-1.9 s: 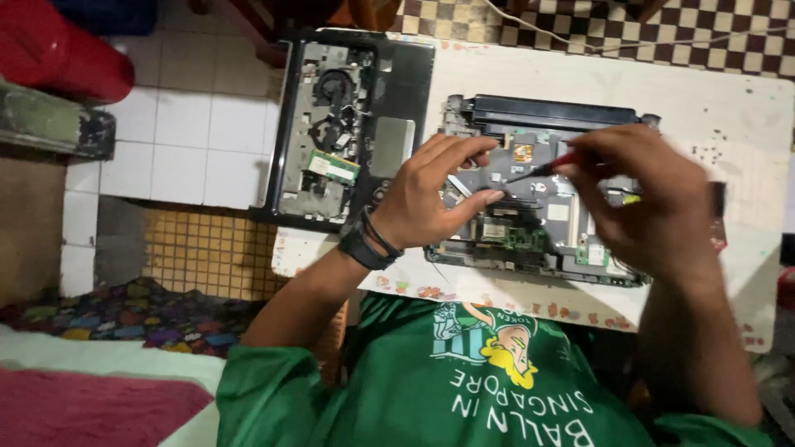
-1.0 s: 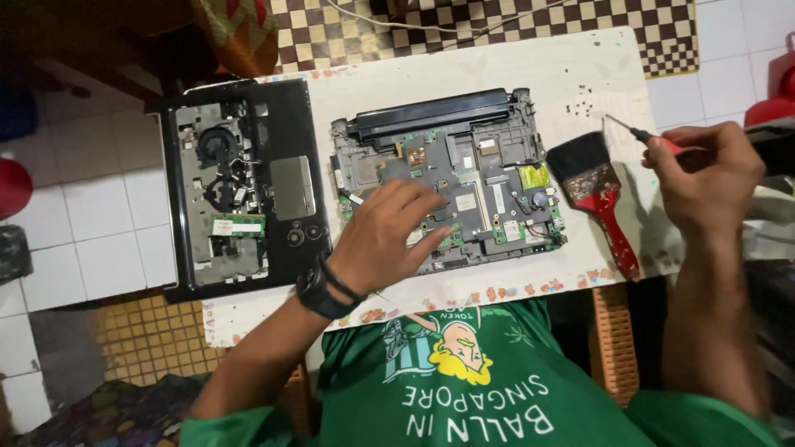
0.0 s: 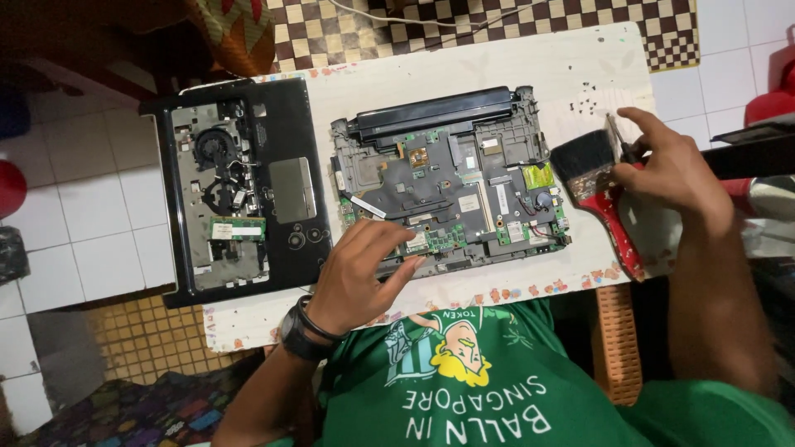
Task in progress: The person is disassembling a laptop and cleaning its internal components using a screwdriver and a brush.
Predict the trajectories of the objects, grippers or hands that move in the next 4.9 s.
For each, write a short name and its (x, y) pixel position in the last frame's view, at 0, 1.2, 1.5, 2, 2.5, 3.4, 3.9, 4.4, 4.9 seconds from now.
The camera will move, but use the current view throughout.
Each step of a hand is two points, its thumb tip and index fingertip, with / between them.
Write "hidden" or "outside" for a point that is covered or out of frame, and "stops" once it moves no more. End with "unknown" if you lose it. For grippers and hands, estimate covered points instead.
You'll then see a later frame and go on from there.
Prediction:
red-handled screwdriver: (625, 149) (627, 145) (635, 140) (622, 143) (623, 145) (672, 133) (599, 171) (543, 181) (526, 194)
laptop heatsink with heat pipe: (410, 206) (410, 206) (410, 206) (410, 206) (410, 206) (410, 206) (405, 221) stops
left hand: (421, 260)/(412, 237) (411, 265)/(404, 245) (409, 265)/(402, 244) (407, 263)/(401, 243) (407, 263)/(401, 242) (402, 264)/(395, 244) (389, 229)/(391, 209) (387, 219)/(383, 212) (380, 230)/(373, 213)
right hand: (619, 168)/(620, 111) (618, 153)/(621, 98) (628, 148)/(622, 108) (621, 154)/(601, 109) (620, 156)/(599, 104) (665, 147)/(656, 105) (591, 175)/(591, 162) (546, 198)/(547, 170) (545, 193)/(542, 185)

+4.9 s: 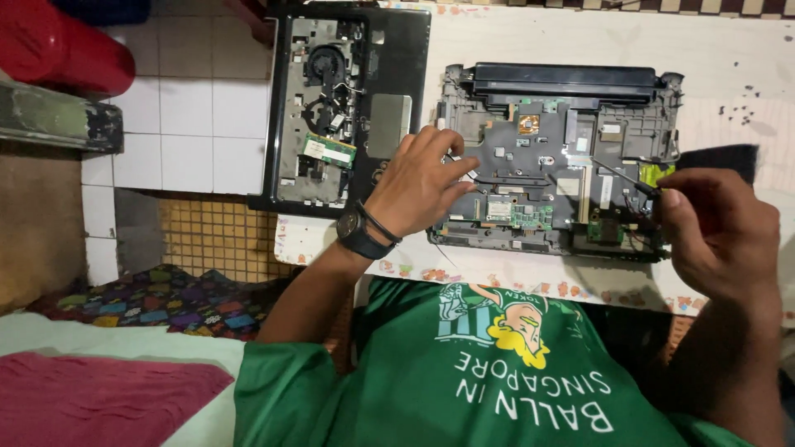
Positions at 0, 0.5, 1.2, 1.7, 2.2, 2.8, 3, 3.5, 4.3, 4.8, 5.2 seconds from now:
red-handled screwdriver: (646, 189) (650, 196) (637, 195) (651, 196) (651, 194) (713, 173) (787, 175) (732, 209) (722, 214) stops
red-handled paintbrush: (720, 161) (720, 161) (720, 161) (720, 161) (720, 161) (720, 161) (720, 161) (720, 161) (720, 161) (787, 193) outside
laptop heatsink with heat pipe: (507, 183) (510, 183) (514, 179) (516, 182) (519, 179) (528, 173) (533, 162) (538, 166) (541, 150) (544, 152) (550, 149)
left hand: (472, 187)/(471, 167) (486, 190)/(483, 172) (493, 179)/(487, 172) (496, 185)/(489, 174) (496, 180)/(489, 171) (512, 174)/(509, 165) (517, 172)/(512, 167) (520, 179)/(515, 171) (521, 174)/(526, 157) (524, 175)/(527, 159) (524, 168)/(536, 149)
right hand: (671, 193)/(669, 184) (660, 198)/(662, 188) (646, 201)/(644, 191) (646, 201)/(644, 189) (647, 201)/(645, 187) (688, 197)/(692, 174) (734, 191)/(759, 172) (695, 227)/(708, 214) (717, 219)/(727, 214) (720, 239)/(747, 223) (760, 236)/outside

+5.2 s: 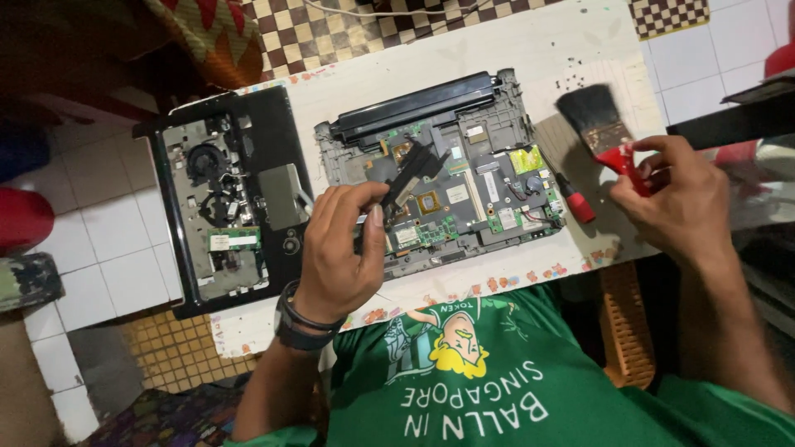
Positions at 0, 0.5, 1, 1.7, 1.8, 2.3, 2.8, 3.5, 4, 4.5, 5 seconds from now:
red-handled paintbrush: (607, 140) (493, 216) (488, 205) (500, 195) (487, 218) (518, 192) (505, 179) (502, 193) (493, 180) (470, 218) (498, 187)
laptop heatsink with heat pipe: (397, 186) (418, 195) (334, 207) (334, 209) (333, 208) (428, 201) (427, 192) (425, 200) (421, 202) (327, 216) (427, 206)
left hand: (376, 214)/(384, 192) (424, 211)/(407, 180) (441, 210)/(423, 178) (443, 210)/(428, 184) (422, 201)/(429, 183) (435, 211)/(420, 186) (436, 215)/(416, 194) (431, 218)/(416, 195) (431, 222)/(412, 200) (424, 235)/(417, 199) (434, 226)/(423, 202)
right hand: (624, 184)/(637, 148) (529, 235)/(529, 213) (536, 230)/(521, 202) (537, 225)/(539, 213) (526, 249)/(520, 224) (554, 217)/(556, 194) (544, 199)/(547, 184) (549, 215)/(549, 194) (548, 209)/(529, 172) (534, 234)/(510, 198) (547, 209)/(544, 168)

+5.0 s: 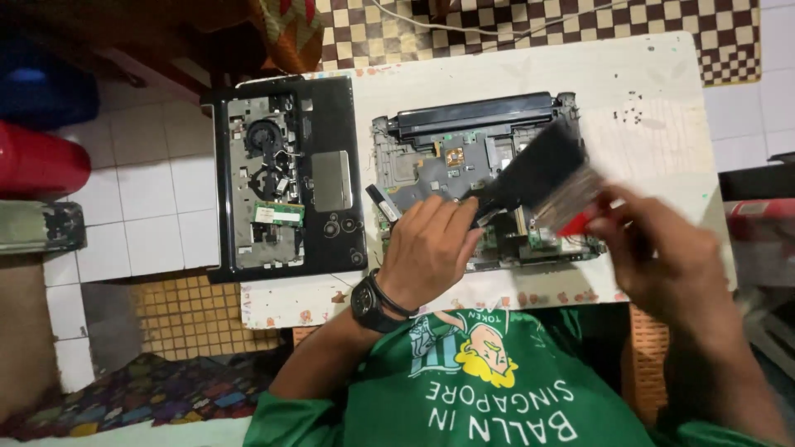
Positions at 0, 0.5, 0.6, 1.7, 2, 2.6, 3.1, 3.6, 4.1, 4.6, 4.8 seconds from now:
red-handled paintbrush: (565, 196) (590, 182) (555, 208) (587, 181) (590, 172) (577, 175) (520, 211) (526, 206) (569, 172) (538, 196) (528, 218)
laptop heatsink with heat pipe: (478, 209) (487, 209) (473, 218) (477, 203) (472, 201) (472, 203) (378, 212) (378, 212) (470, 206) (465, 207) (460, 202)
left hand: (481, 228)/(476, 204) (489, 231)/(480, 208) (484, 234)/(479, 194) (484, 225)/(465, 175) (481, 224)/(461, 177) (480, 224)/(464, 181) (475, 227)/(464, 182) (469, 233)/(460, 188) (476, 227)/(458, 185) (478, 225)/(460, 183) (465, 232)/(455, 185)
right hand: (597, 229)/(602, 189) (615, 219)/(629, 178) (592, 246)/(593, 197) (609, 215)/(617, 181) (609, 208)/(617, 175) (599, 213)/(600, 175) (573, 247)/(543, 197) (570, 239)/(548, 193) (597, 211)/(594, 172) (581, 219)/(560, 187) (568, 254)/(555, 212)

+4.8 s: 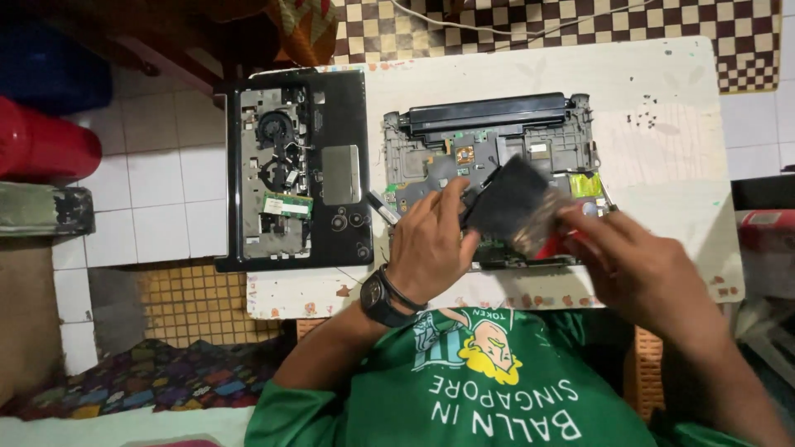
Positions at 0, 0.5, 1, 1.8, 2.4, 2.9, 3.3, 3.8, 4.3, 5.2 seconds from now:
red-handled paintbrush: (537, 220) (572, 193) (570, 185) (523, 214) (624, 173) (650, 198) (678, 155) (663, 141) (537, 180) (558, 147)
laptop heatsink with heat pipe: (470, 201) (475, 201) (473, 201) (385, 209) (470, 194) (500, 228) (518, 207) (461, 140) (457, 165) (458, 158)
left hand: (473, 232)/(466, 184) (483, 218)/(466, 186) (480, 217)/(463, 184) (474, 230)/(469, 180) (474, 209)/(464, 192) (479, 243)/(491, 230) (483, 250)/(497, 212) (430, 188)/(450, 202) (439, 195)/(464, 213) (438, 197)/(461, 213)
right hand: (576, 258)/(564, 215) (607, 226)/(603, 186) (610, 230)/(598, 174) (576, 244)/(547, 202) (628, 220)/(660, 169) (566, 215)/(594, 185) (594, 182)/(596, 211) (620, 192)/(626, 165) (549, 218)/(550, 181) (569, 196)/(569, 143)

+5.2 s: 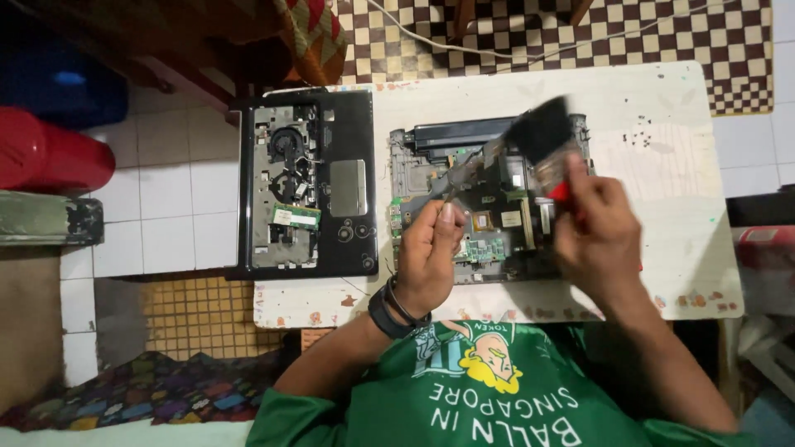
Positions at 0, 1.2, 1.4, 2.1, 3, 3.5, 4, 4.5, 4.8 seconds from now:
red-handled paintbrush: (556, 164) (588, 148) (548, 164) (514, 190) (580, 151) (528, 195) (542, 179) (597, 148) (555, 168)
laptop heatsink with heat pipe: (462, 174) (463, 148) (466, 153) (442, 189) (470, 173) (461, 178) (463, 165) (466, 165) (458, 171)
left hand: (443, 210)/(464, 225) (434, 202)/(450, 218) (436, 204)/(450, 221) (449, 212)/(469, 228) (451, 216)/(467, 231) (449, 217)/(462, 225) (445, 209)/(459, 223) stops
right hand: (568, 211)/(567, 161) (589, 207)/(599, 157) (568, 218)/(566, 165) (543, 229)/(531, 195) (592, 211)/(607, 157) (555, 242)/(557, 199) (565, 231)/(558, 176) (589, 215)/(600, 164) (590, 267)/(571, 202)

